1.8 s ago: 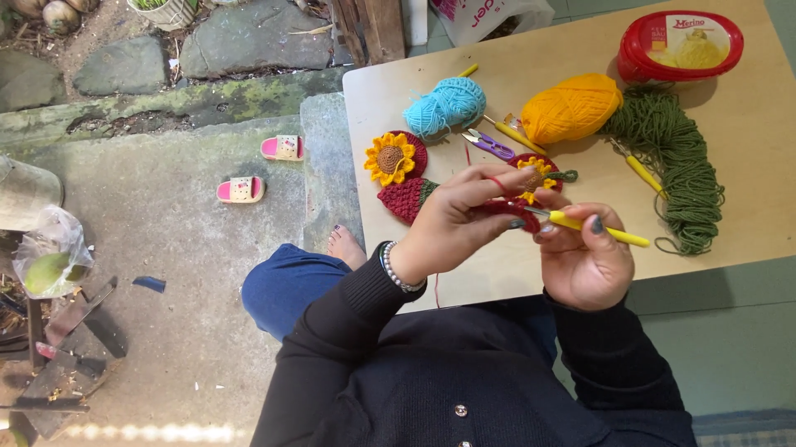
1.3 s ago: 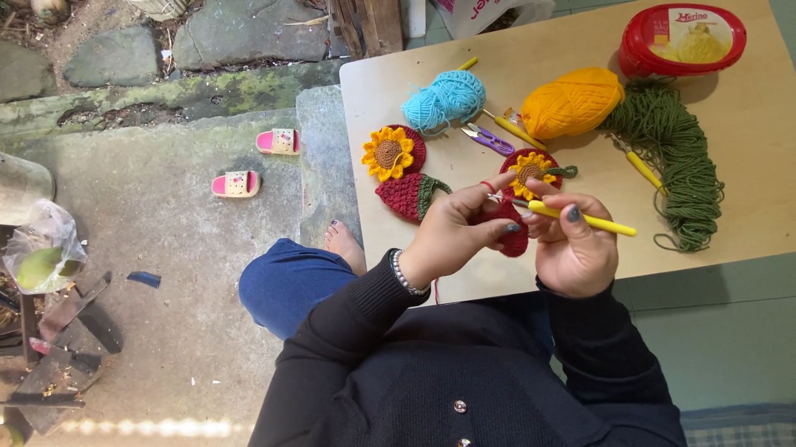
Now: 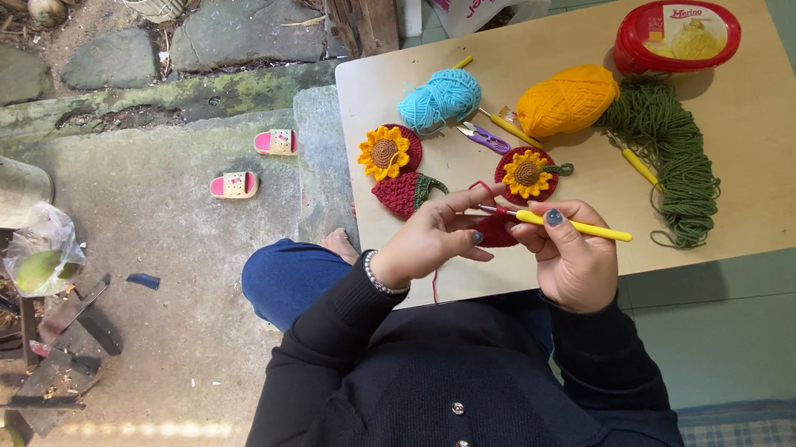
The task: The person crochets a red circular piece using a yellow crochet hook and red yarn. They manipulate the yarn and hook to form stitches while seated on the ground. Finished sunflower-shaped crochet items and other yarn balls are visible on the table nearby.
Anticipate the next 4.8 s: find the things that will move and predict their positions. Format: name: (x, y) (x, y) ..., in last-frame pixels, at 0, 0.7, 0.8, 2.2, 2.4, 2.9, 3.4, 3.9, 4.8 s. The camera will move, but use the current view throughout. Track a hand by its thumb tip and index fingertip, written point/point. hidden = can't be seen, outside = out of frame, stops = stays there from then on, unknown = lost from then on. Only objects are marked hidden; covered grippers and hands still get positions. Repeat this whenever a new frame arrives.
yellow crochet hook: (556, 222) (574, 232) (581, 230) (582, 221) (553, 218) (523, 223) (524, 242) (559, 265) (531, 234)
red circular crochet piece: (494, 231) (500, 235) (506, 231) (516, 230) (497, 231) (474, 221) (469, 236) (467, 267) (471, 244)
left hand: (483, 238)/(500, 186) (491, 249)/(522, 181) (498, 268)/(522, 179) (528, 219)/(525, 147) (505, 221)/(498, 154) (479, 217)/(461, 163) (481, 233)/(468, 173) (470, 258)/(483, 234) (475, 242)/(480, 181)
right hand: (554, 212)/(539, 205) (567, 223)/(546, 217) (571, 222)/(553, 217) (585, 216)/(567, 204) (557, 211)/(540, 204) (523, 216)/(511, 203) (519, 248)/(509, 235) (548, 274)/(528, 263) (530, 230)/(513, 222)

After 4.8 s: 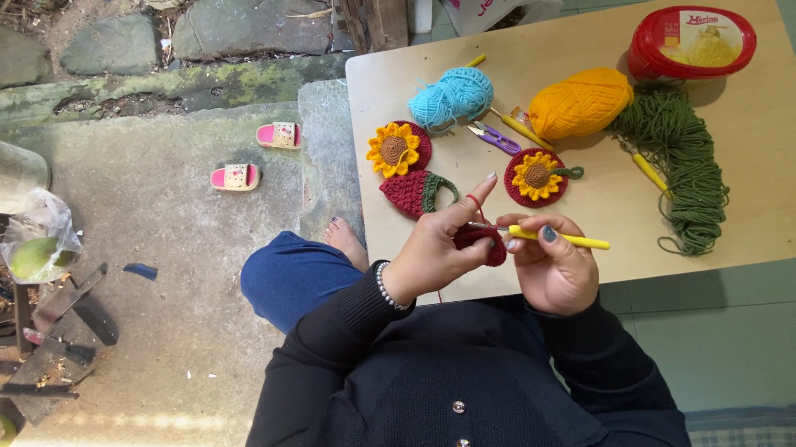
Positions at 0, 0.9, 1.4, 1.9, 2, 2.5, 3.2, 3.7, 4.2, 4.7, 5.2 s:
yellow crochet hook: (542, 236) (554, 244) (540, 248) (572, 265) (570, 267) (552, 286) (569, 302) (546, 256) (548, 258) (557, 239) (569, 240)
red circular crochet piece: (483, 245) (490, 249) (492, 247) (479, 256) (476, 260) (477, 269) (463, 274) (485, 257) (495, 261) (504, 248) (492, 255)
left hand: (486, 243)/(494, 182) (500, 246)/(487, 173) (500, 242)/(481, 180) (488, 269)/(489, 192) (484, 272)/(496, 194) (479, 281)/(505, 209) (453, 281)/(456, 276) (487, 262)/(489, 187) (502, 261)/(498, 182) (513, 250)/(500, 180) (499, 249)/(483, 174)
right hand: (542, 232)/(525, 224) (549, 235)/(533, 231) (542, 248)/(524, 239) (551, 272)/(543, 260) (550, 276)/(541, 266) (524, 290)/(519, 285) (573, 310)/(535, 302) (534, 255)/(522, 244) (530, 252)/(519, 245) (560, 232)/(546, 221) (568, 233)/(552, 220)

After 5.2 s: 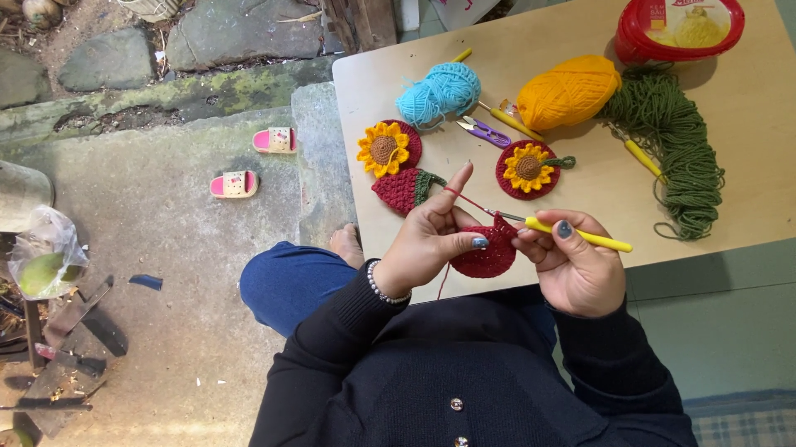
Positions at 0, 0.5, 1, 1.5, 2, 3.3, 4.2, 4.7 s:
yellow crochet hook: (561, 231) (546, 245) (544, 252) (555, 228) (575, 244) (555, 241) (528, 227) (537, 213)
red circular crochet piece: (484, 250) (481, 251) (481, 257) (486, 259) (483, 269) (502, 256) (481, 242) (476, 245)
left hand: (490, 243)/(471, 169) (489, 246)/(468, 169) (491, 257)/(468, 171) (481, 248)/(480, 183) (476, 258)/(490, 192) (478, 246)/(504, 202) (487, 237)/(473, 172) (484, 247)/(472, 169)
right hand: (559, 224)/(543, 211) (534, 240)/(523, 228) (525, 249)/(518, 237) (561, 224)/(538, 225) (557, 247)/(537, 246) (554, 238)/(536, 238) (529, 219)/(516, 221) (538, 201)/(527, 202)

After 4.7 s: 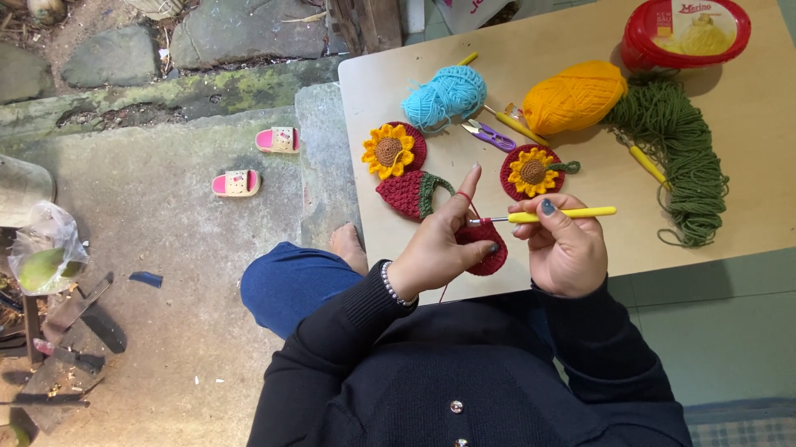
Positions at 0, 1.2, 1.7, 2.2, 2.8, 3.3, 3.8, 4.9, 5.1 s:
yellow crochet hook: (544, 216) (530, 220) (535, 221) (526, 221) (528, 233) (565, 258) (561, 244) (556, 242) (571, 256)
red circular crochet piece: (481, 247) (467, 240) (473, 239) (471, 233) (474, 230) (470, 244) (479, 251) (477, 243) (477, 251)
left hand: (490, 250)/(478, 171) (481, 230)/(497, 168) (472, 225)/(461, 147) (493, 231)/(474, 160) (484, 231)/(465, 167) (479, 253)/(479, 174) (481, 248)/(488, 181) (474, 251)/(480, 174) (477, 262)/(491, 179)
right hand: (544, 205)/(533, 205) (531, 210)/(515, 208) (538, 211)/(524, 210) (532, 214)/(519, 209) (538, 236)/(524, 226) (543, 269)/(538, 260) (560, 240)/(541, 239) (549, 248)/(537, 238) (557, 261)/(545, 252)

